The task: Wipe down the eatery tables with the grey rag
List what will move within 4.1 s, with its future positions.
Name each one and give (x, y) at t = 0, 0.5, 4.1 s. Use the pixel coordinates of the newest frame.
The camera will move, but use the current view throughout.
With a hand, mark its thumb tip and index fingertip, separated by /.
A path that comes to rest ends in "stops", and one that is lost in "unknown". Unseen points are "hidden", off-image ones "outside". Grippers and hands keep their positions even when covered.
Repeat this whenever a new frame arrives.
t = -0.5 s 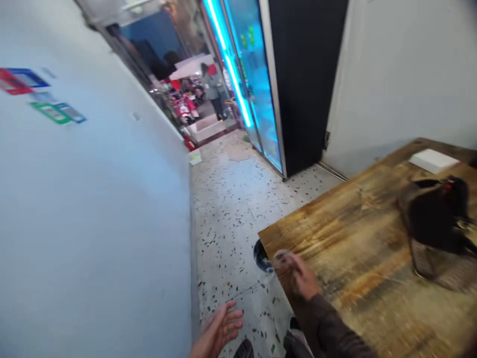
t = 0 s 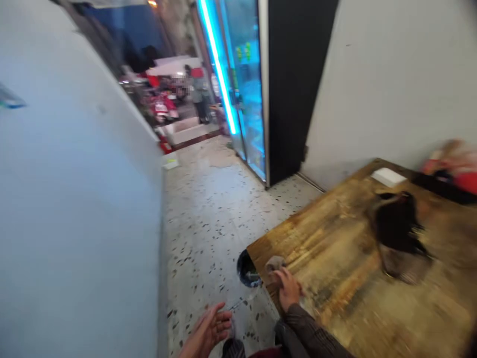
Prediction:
grey patterned rag: (277, 267) (230, 267) (183, 105)
left hand: (213, 308)/(223, 305) (218, 265)/(228, 257) (183, 103)/(184, 105)
right hand: (279, 287)/(274, 272) (232, 269)/(241, 254) (191, 110)/(193, 114)

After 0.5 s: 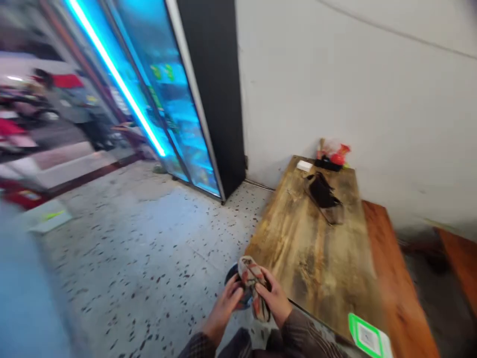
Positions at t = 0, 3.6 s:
grey patterned rag: (253, 285) (83, 135)
left hand: (245, 290)/(244, 279) (82, 131)/(84, 134)
right hand: (257, 286)/(256, 268) (100, 139)/(104, 144)

